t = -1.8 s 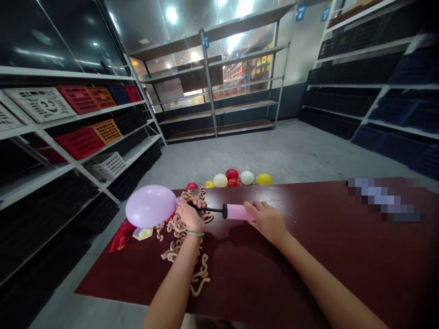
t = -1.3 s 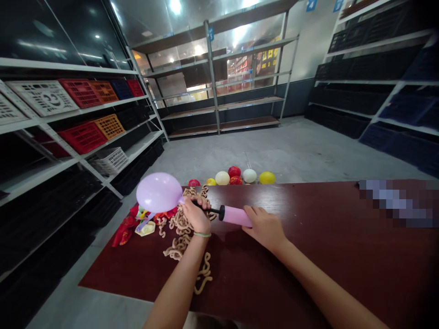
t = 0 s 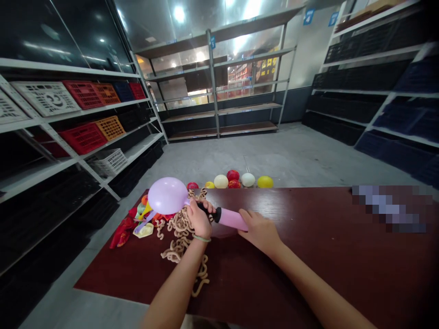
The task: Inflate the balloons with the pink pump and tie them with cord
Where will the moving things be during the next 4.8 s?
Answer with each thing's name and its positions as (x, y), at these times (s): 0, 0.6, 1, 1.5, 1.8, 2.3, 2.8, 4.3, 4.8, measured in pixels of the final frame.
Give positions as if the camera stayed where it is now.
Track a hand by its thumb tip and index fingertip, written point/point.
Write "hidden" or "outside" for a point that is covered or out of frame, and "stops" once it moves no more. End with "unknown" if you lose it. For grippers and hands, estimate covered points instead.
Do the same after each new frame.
lavender balloon: (168, 196) (158, 192) (157, 196) (157, 193) (167, 196) (148, 208) (158, 198) (148, 205) (162, 202)
left hand: (195, 196)/(198, 201) (186, 196)/(189, 202) (188, 196)/(188, 200) (190, 197)/(191, 203) (194, 196)/(196, 202) (180, 198)/(180, 202) (191, 196)/(193, 201) (184, 197)/(185, 203) (195, 197)/(199, 203)
right hand: (244, 226)/(241, 215) (244, 225)/(242, 212) (249, 220)/(244, 206) (245, 226)/(241, 209) (244, 225)/(237, 209) (249, 221)/(245, 206) (248, 223)/(242, 209) (248, 227)/(242, 211) (238, 231)/(235, 213)

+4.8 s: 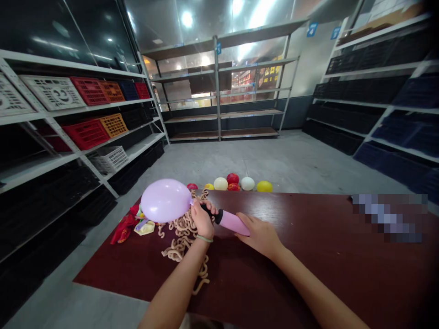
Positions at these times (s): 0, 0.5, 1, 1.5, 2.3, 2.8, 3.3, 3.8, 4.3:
pink hand pump: (230, 221) (235, 223) (224, 232) (225, 230) (212, 234) stops
lavender balloon: (166, 200) (132, 195) (189, 168) (227, 181) (238, 189) (242, 179) (233, 186) (245, 203) (236, 199)
beige cord piece: (205, 265) (205, 265) (205, 265) (205, 265) (205, 265) (205, 265) (205, 265) (205, 269) (225, 236)
left hand: (198, 197)/(202, 203) (173, 193)/(175, 198) (204, 194)/(205, 204) (220, 210)/(220, 218) (223, 212)/(223, 219) (214, 200)/(216, 210) (217, 210)/(214, 214) (218, 210)/(215, 212) (222, 211)/(219, 213)
right hand: (238, 233)/(237, 215) (246, 229)/(241, 213) (238, 235)/(230, 218) (239, 232)/(234, 219) (230, 210)/(219, 199) (233, 200)/(218, 193) (226, 211)/(210, 201) (208, 266)/(206, 265) (226, 233)/(226, 232)

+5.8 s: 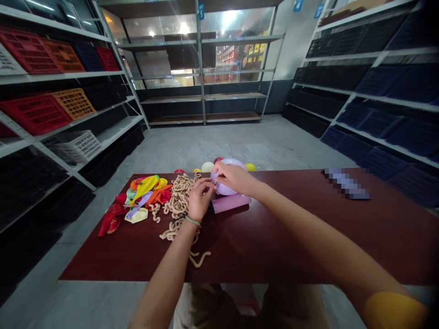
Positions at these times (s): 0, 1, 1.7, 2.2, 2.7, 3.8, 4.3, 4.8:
lavender balloon: (230, 174) (224, 170) (222, 172) (220, 172) (222, 172) (222, 173) (223, 174) (218, 174)
beige cord piece: (215, 182) (213, 185) (216, 188) (225, 186) (223, 187) (222, 188) (220, 188) (219, 185)
left hand: (215, 187)/(216, 187) (213, 183)/(211, 186) (211, 183)/(212, 186) (220, 192)/(227, 188) (222, 190)/(223, 194) (225, 195)/(224, 201) (222, 192)/(221, 203) (217, 184)/(220, 191)
right hand: (218, 177)/(214, 174) (219, 188)/(218, 189) (224, 191)/(223, 193) (227, 186)/(229, 187) (226, 187)/(228, 188) (224, 189)/(229, 190) (219, 188)/(222, 194) (232, 184)/(226, 184)

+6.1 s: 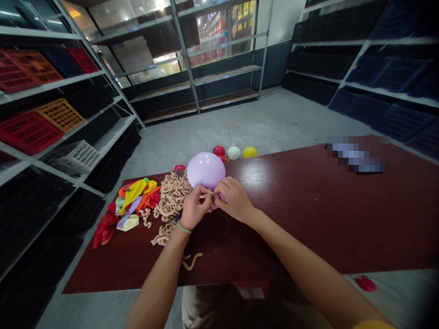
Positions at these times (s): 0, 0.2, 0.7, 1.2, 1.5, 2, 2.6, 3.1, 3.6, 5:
lavender balloon: (206, 172) (196, 173) (200, 171) (203, 170) (207, 170) (211, 168) (212, 168) (206, 169) (183, 115) hidden
beige cord piece: (211, 195) (210, 192) (211, 194) (212, 194) (213, 189) (210, 188) (211, 187) (201, 183) (190, 130) hidden
left hand: (212, 194)/(210, 196) (209, 193)/(207, 191) (209, 194)/(210, 192) (208, 193)/(210, 189) (207, 191)/(208, 187) (206, 187)/(206, 187) (203, 185)/(204, 186) (197, 187)/(198, 185) (202, 175)/(198, 160) (130, 222)/(132, 219)
right hand: (216, 194)/(216, 196) (215, 195)/(215, 198) (213, 191)/(211, 192) (215, 191)/(215, 194) (220, 188)/(221, 191) (216, 192)/(216, 189) (221, 187)/(223, 192) (218, 189)/(221, 185) (222, 186)/(224, 187) (204, 220)/(198, 220)

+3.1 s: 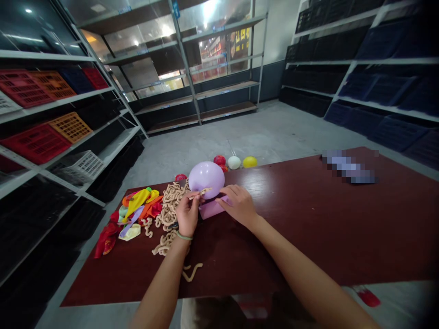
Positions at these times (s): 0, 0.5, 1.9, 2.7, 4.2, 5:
lavender balloon: (206, 179) (186, 131) hidden hidden hidden hidden
lavender balloon: (132, 220) (132, 220) (132, 220) (166, 194) (162, 195) (166, 195)
beige cord piece: (202, 193) (192, 144) hidden hidden hidden hidden
left hand: (198, 196)/(199, 194) (203, 185)/(199, 171) (132, 230)/(134, 228) (166, 192)/(167, 193) (163, 194)/(162, 198) (172, 193)/(171, 197)
right hand: (218, 198)/(221, 194) (222, 195)/(224, 196) (204, 229)/(199, 230) (217, 212)/(211, 199) (217, 207)/(216, 193) (216, 208)/(216, 193)

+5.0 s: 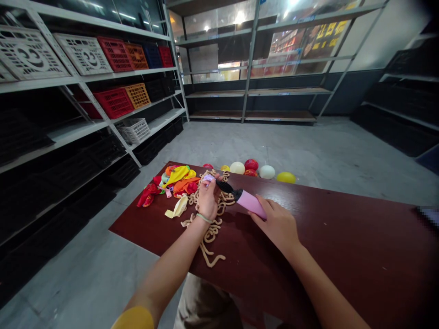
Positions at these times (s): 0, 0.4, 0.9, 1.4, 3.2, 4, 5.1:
pink hand pump: (250, 202) (246, 204) (243, 205) (242, 206) (260, 204) (260, 204) (269, 202)
lavender balloon: (208, 178) (204, 178) (202, 182) (202, 184) (172, 170) (183, 173) (207, 147)
left hand: (215, 179)/(212, 182) (209, 177)/(213, 173) (211, 178)/(215, 182) (210, 178)/(214, 175) (197, 169)/(200, 176) (210, 174)/(211, 179) (236, 165)/(240, 174)
right hand: (253, 211)/(256, 196) (250, 213)/(251, 197) (247, 214)/(251, 199) (244, 214)/(249, 200) (266, 212)/(265, 197) (266, 212)/(266, 199) (269, 210)/(271, 198)

